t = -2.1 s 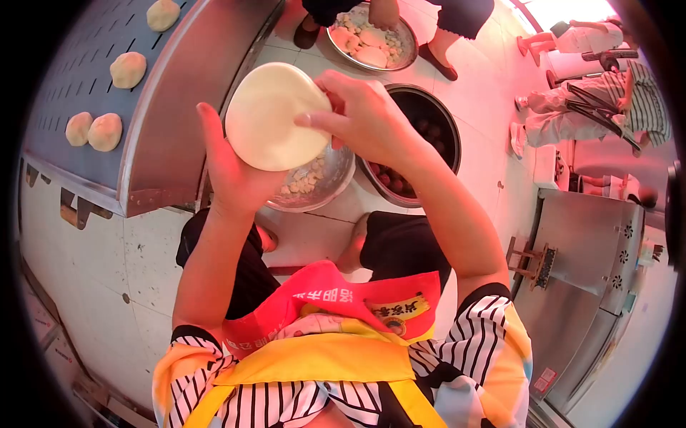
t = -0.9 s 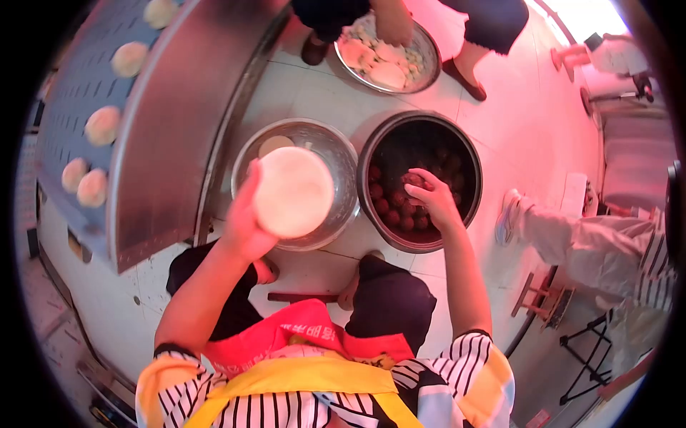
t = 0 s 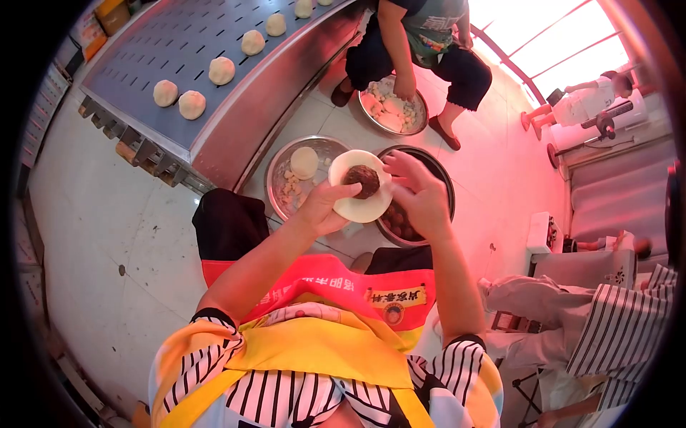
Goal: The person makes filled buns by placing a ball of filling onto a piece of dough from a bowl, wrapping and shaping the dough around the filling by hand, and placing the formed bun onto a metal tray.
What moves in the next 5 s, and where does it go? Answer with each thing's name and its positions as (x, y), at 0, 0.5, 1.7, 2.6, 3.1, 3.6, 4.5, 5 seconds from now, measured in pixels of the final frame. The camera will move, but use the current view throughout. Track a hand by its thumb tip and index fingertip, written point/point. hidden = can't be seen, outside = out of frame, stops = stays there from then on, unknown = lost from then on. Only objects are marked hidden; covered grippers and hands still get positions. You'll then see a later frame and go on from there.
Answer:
white dough wrapper / bun: (359, 186) (357, 215) (358, 226) (353, 227) (354, 221) (356, 221) (345, 234) (349, 220)
dark brown filling ball: (361, 181) (361, 210) (364, 218) (357, 224) (355, 222) (357, 220) (345, 231) (348, 215)
left hand: (358, 184)/(371, 165) (359, 208)/(368, 194) (366, 216)/(371, 199) (354, 214)/(360, 200) (357, 215)/(361, 202) (347, 210)/(356, 201) (344, 229)/(352, 222) (347, 212)/(352, 202)
right hand: (389, 184)/(395, 155) (384, 192)/(381, 195) (377, 209)/(379, 208) (369, 218)/(371, 215) (368, 224)/(371, 222) (367, 222)/(372, 219) (353, 233)/(355, 230) (357, 222)/(367, 207)

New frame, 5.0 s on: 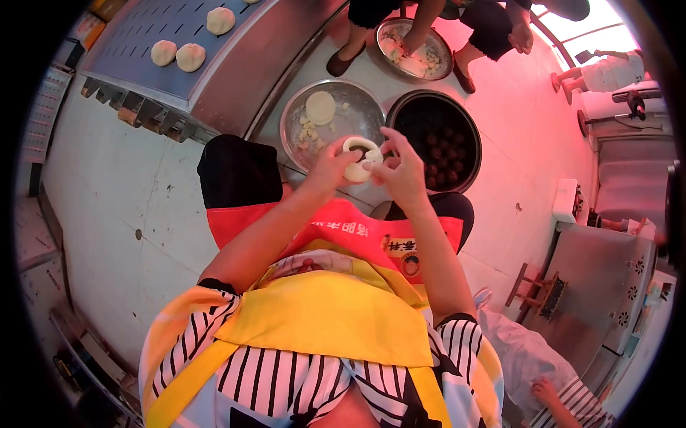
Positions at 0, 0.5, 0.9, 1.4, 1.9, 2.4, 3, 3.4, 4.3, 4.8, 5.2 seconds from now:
white dough wrapper / bun: (360, 159) (361, 162) (354, 163) (352, 170) (340, 174) (351, 164) (360, 164) (354, 167) (351, 168) (354, 159) (346, 164)
left hand: (358, 150)/(365, 140) (355, 141)/(365, 139) (336, 132)/(359, 142) (340, 129)/(369, 157) (358, 126)/(366, 167) (349, 126)/(369, 148) (358, 128)/(375, 145) (344, 125)/(370, 143) (344, 130)/(367, 145) (345, 124)/(366, 135) (344, 128)/(364, 142)
right hand: (369, 161)/(380, 144) (376, 157)/(379, 153) (364, 165)/(366, 160) (360, 172)/(361, 165) (350, 179)/(348, 167) (354, 156)/(357, 141) (344, 158)/(352, 139) (339, 161)/(343, 150) (334, 161)/(335, 141) (339, 147)/(342, 135) (340, 151)/(332, 143)

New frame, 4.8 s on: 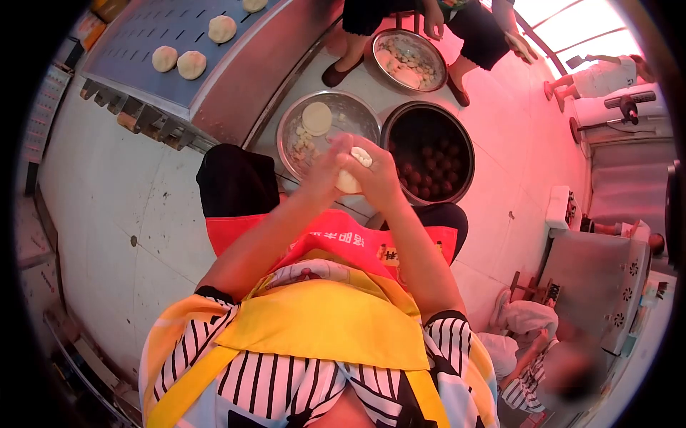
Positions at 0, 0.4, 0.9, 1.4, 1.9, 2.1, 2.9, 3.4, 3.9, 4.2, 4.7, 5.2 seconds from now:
white dough wrapper / bun: (353, 171) (345, 176) (351, 166) (349, 170) (352, 164) (352, 165) (335, 160) (330, 146) (336, 141) (332, 135) (346, 148) (352, 144)
left hand: (344, 138)/(365, 148) (344, 142)/(362, 155) (336, 137)/(355, 140) (341, 142)/(358, 144) (338, 135)/(355, 138) (336, 133)/(359, 137) (320, 125)/(351, 144) (312, 118)/(344, 126) (340, 156)/(343, 130) (304, 123)/(337, 116) (319, 113)/(356, 130) (324, 111)/(360, 138)
right hand: (338, 160)/(341, 148) (340, 164)/(332, 156) (335, 155)/(341, 135) (334, 163)/(333, 145) (335, 157)/(337, 135) (337, 156)/(337, 136) (341, 160)/(351, 151) (347, 142)/(350, 134) (362, 122)/(365, 133) (365, 115)/(361, 109) (324, 170)/(341, 124) (329, 156)/(345, 125)

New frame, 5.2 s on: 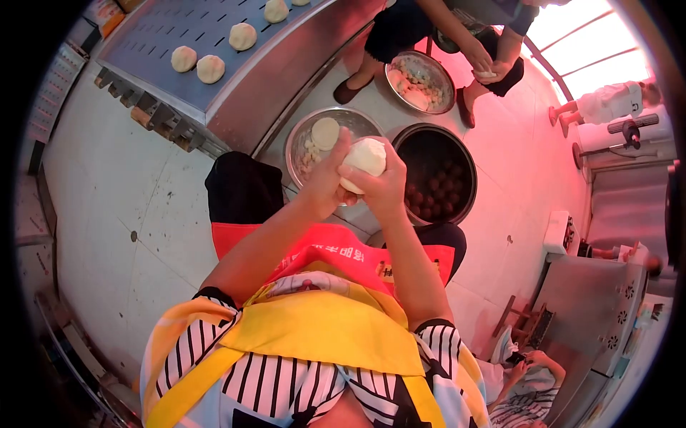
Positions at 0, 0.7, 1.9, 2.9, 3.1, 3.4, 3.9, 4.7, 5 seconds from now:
white dough wrapper / bun: (363, 164) (356, 166) (354, 169) (341, 168) (339, 167) (337, 169) (338, 161) (228, 13) (212, 30)
left hand: (338, 130)/(370, 158) (337, 123)/(369, 159) (335, 131)/(372, 147) (322, 127)/(357, 142) (320, 127)/(350, 149) (323, 124)/(350, 151) (311, 129)/(350, 143) (320, 107)/(327, 117) (305, 112)/(308, 119)
right hand: (341, 173)/(357, 144) (340, 177)/(355, 143) (332, 185)/(353, 141) (324, 188)/(347, 138) (332, 187)/(345, 140) (352, 180)/(349, 155) (325, 180)/(340, 138) (218, 17)/(223, 6) (208, 34)/(207, 24)

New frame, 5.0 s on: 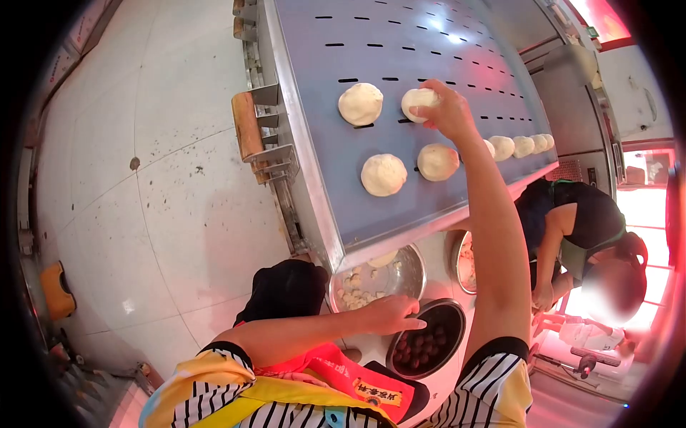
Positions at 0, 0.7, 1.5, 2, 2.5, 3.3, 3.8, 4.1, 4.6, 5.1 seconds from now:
flat round dough wrapper: (381, 258) (381, 258) (381, 258) (381, 258) (381, 258) (388, 252) (437, 309) (429, 338) (402, 305) (436, 353)
left hand: (422, 325)/(412, 313) (404, 330)/(395, 316) (398, 334)/(391, 320) (396, 336)/(395, 318) (401, 286)/(406, 282) (415, 297)/(411, 293) (431, 282)/(428, 277) (424, 314)/(422, 312) (425, 310)/(424, 291) (433, 360)/(445, 347)
right hand: (415, 110)/(422, 90) (414, 114)/(406, 94) (411, 110)/(410, 93) (463, 81)/(489, 44) (413, 295)/(410, 293) (387, 254)/(395, 250) (439, 305)/(438, 300) (427, 330)/(427, 320) (400, 310)/(404, 303) (377, 394)/(383, 376)

